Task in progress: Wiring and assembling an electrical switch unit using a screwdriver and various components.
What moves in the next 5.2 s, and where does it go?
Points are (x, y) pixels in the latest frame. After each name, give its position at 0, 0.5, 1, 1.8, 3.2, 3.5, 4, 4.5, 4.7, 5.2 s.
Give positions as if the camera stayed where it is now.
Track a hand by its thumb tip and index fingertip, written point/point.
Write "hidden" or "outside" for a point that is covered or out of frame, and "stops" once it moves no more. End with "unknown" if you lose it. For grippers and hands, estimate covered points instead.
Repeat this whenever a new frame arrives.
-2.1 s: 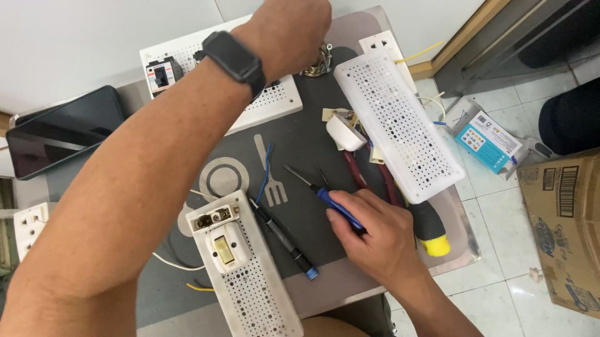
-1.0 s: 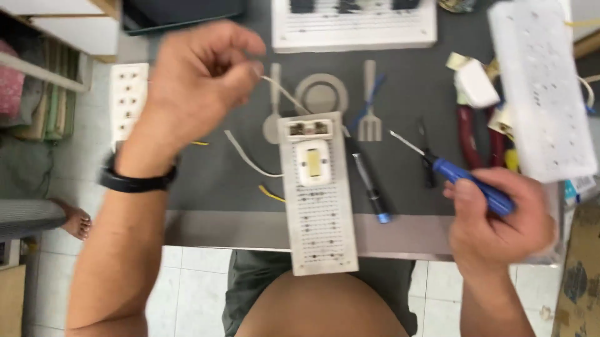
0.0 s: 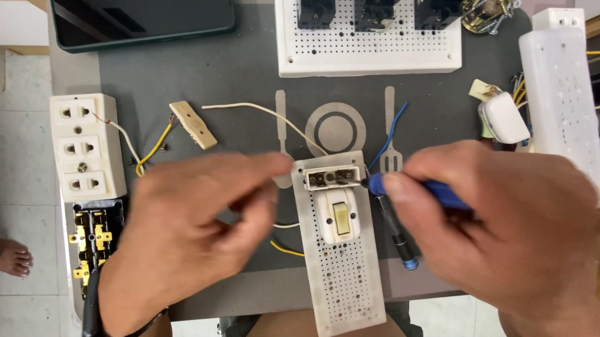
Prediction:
blue-handled screwdriver: (394, 185) (337, 180) (343, 179) hidden (328, 207) (338, 202) (355, 194) (362, 204) (365, 208) (372, 218)
left hand: (263, 200)/(289, 161) (297, 205)/(309, 181) (298, 205)/(306, 173) (298, 206)/(296, 196) (300, 206)/(305, 184) (302, 205)/(296, 205) (303, 205)/(310, 189) (305, 205)/(300, 194) (301, 208)/(305, 188) (303, 209)/(315, 181)
right hand: (396, 175)/(423, 180) (346, 188)/(336, 173) (338, 190)/(358, 188) (338, 202)/(306, 172) (360, 213)/(300, 182) (351, 221)/(281, 205) (300, 198)/(351, 152) (364, 231)/(287, 200) (360, 215)/(306, 194) (380, 238)/(339, 192)

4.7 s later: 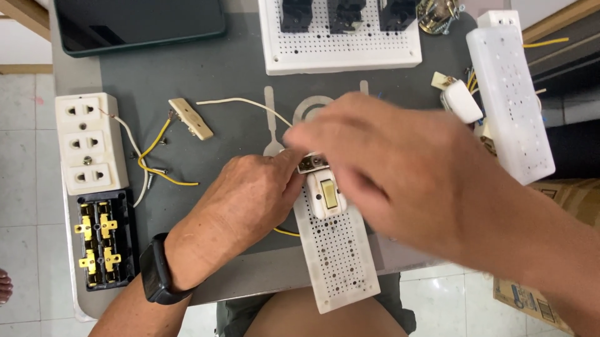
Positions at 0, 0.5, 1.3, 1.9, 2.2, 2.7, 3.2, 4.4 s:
blue-handled screwdriver: (349, 158) (356, 165) (370, 167) (259, 123) (226, 124) (451, 122) (447, 146) (393, 163)
black precision screwdriver with blue cap: (387, 220) (387, 220) (387, 220) (387, 220) (387, 220) (387, 220) (387, 220) (404, 187)
left hand: (294, 181)/(296, 166) (295, 181)/(304, 159) (294, 180)/(301, 159) (150, 169)/(160, 115) (170, 149)/(167, 164) (192, 127)/(201, 120) (323, 149)/(338, 142) (336, 90)/(335, 94)
right hand: (346, 155)/(303, 132) (363, 179)/(328, 140) (382, 180)/(352, 144) (247, 134)/(199, 82) (213, 136)/(158, 97) (487, 107)/(496, 64) (476, 131)/(492, 77) (402, 204)/(411, 194)

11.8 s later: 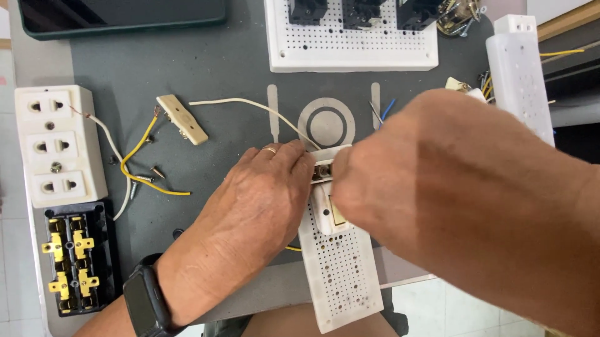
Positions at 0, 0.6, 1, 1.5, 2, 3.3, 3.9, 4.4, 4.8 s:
black precision screwdriver with blue cap: hidden hidden hidden hidden (453, 187) (457, 242) (441, 199) (442, 204) (440, 211)
white perforated board with switch and fuse holder: (337, 239) (342, 248) (346, 244) (342, 247) (361, 238) (344, 218) (329, 220) (345, 236) (345, 236)
black socket base with brass contacts: (80, 261) (80, 261) (80, 261) (80, 261) (80, 261) (80, 261) (80, 261) (80, 261) (60, 254)
left hand: (303, 183)/(309, 162) (303, 194)/(313, 171) (304, 193)/(309, 182) (308, 196)/(307, 188) (320, 196)/(337, 160) (351, 266)/(343, 239) (360, 303)/(369, 271) outside (108, 294)/outside
right hand: (497, 172)/(549, 158) (384, 182)/(413, 187) (384, 184)/(406, 201) (381, 200)/(377, 208) (446, 205)/(451, 198) (446, 254)/(442, 243) (433, 229)/(433, 211) (443, 223)/(442, 209) (439, 234)/(439, 218)

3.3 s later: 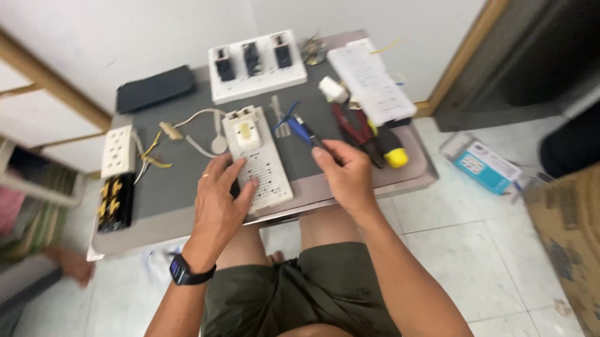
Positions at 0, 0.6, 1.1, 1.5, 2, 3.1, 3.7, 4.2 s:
black precision screwdriver with blue cap: (319, 143) (316, 131) (325, 137) (322, 141) (319, 141) (182, 199) (261, 155) (254, 166)
white perforated board with switch and fuse holder: (257, 159) (234, 150) (246, 158) (246, 158) (246, 158) (246, 158) (247, 124) (250, 120)
black socket base with brass contacts: (115, 202) (115, 202) (115, 202) (107, 196) (124, 208) (179, 188) (210, 187) (216, 182)
left hand: (261, 185)/(245, 160) (268, 205)/(265, 176) (216, 214)/(211, 196) (121, 206)/(71, 177) (139, 236)/(95, 177) (198, 220)/(163, 157) (224, 222)/(191, 162) (222, 223)/(189, 159)
right hand: (314, 153)/(312, 149) (322, 153)/(320, 143) (330, 149)/(328, 141) (328, 156)/(326, 147) (326, 154)/(325, 145) (215, 204)/(198, 186) (271, 164)/(261, 144) (270, 174)/(257, 158)

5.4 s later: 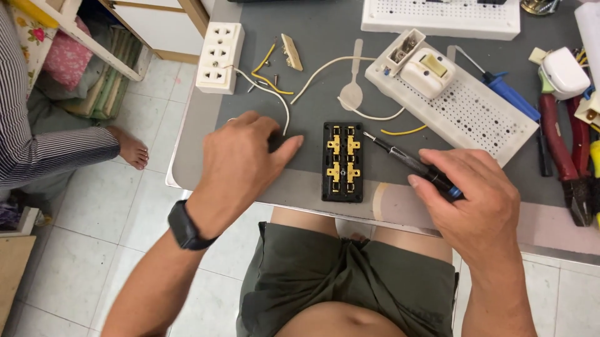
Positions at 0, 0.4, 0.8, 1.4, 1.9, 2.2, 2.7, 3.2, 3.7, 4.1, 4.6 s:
black precision screwdriver with blue cap: (412, 164) (413, 164) (412, 165) (412, 162) (410, 161) (404, 158) (430, 158) (410, 154) (411, 148) (424, 143) (387, 125)
black socket base with brass contacts: (342, 162) (342, 162) (342, 162) (342, 162) (342, 162) (342, 162) (342, 162) (342, 162) (342, 162) (342, 162) (327, 166)
short loose white wire: (272, 93) (267, 125) (266, 130) stops
bent yellow wire: (254, 74) (254, 74) (254, 74) (254, 74) (254, 74) (260, 92) (242, 67) stops
small metal screw: hidden hidden hidden hidden hidden hidden hidden (367, 107) (368, 100) (342, 103) (333, 141)
left hand: (290, 141)/(271, 137) (259, 171)/(255, 174) (248, 66)/(252, 61) (237, 49)/(255, 48) (262, 56)/(257, 59) (261, 65)/(261, 55) (325, 107)/(328, 83) (349, 110)/(350, 85) (355, 108)/(357, 82) (298, 126)/(289, 85) (310, 165)/(314, 136)
right hand: (420, 182)/(424, 154) (419, 183)/(423, 154) (419, 180)/(424, 155) (420, 176)/(424, 152) (418, 176)/(423, 151) (412, 169)/(423, 160) (428, 172)/(440, 154) (412, 173)/(426, 157) (419, 172)/(428, 149) (420, 156)/(428, 125) (401, 125)/(390, 117)

